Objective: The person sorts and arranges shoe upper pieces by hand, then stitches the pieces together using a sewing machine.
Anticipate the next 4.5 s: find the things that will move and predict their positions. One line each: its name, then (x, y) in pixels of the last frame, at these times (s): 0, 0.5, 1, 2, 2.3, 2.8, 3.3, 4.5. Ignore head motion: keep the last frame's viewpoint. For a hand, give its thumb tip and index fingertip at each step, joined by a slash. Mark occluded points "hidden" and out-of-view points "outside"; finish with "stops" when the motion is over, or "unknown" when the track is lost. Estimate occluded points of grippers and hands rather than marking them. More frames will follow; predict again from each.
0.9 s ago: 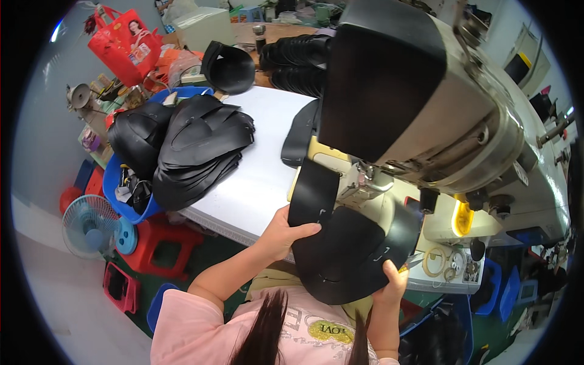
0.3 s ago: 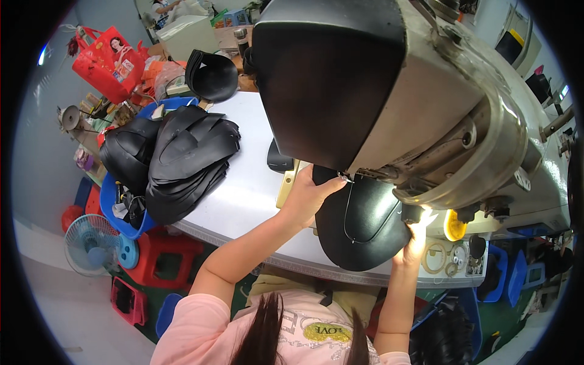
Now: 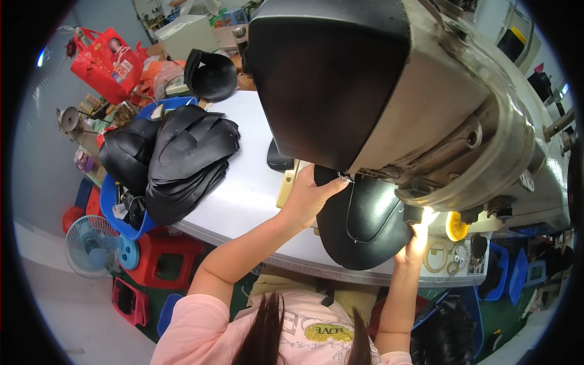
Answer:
black leather shoe upper: (363, 218) (360, 214) (364, 213) (376, 202) (375, 197) (367, 202) (367, 202) (370, 194)
left hand: (345, 182)/(341, 161) (344, 209)/(345, 203) (348, 227)/(350, 213) (354, 206)/(356, 202) (355, 205)/(356, 200) (347, 214)/(346, 206) (351, 216)/(347, 211) (341, 184)/(341, 186)
right hand: (410, 217)/(416, 199) (409, 213)/(416, 197) (419, 219)/(415, 214) (426, 200)/(422, 192) (426, 199)/(428, 186) (418, 202)/(425, 191) (431, 203)/(427, 194) (406, 230)/(415, 221)

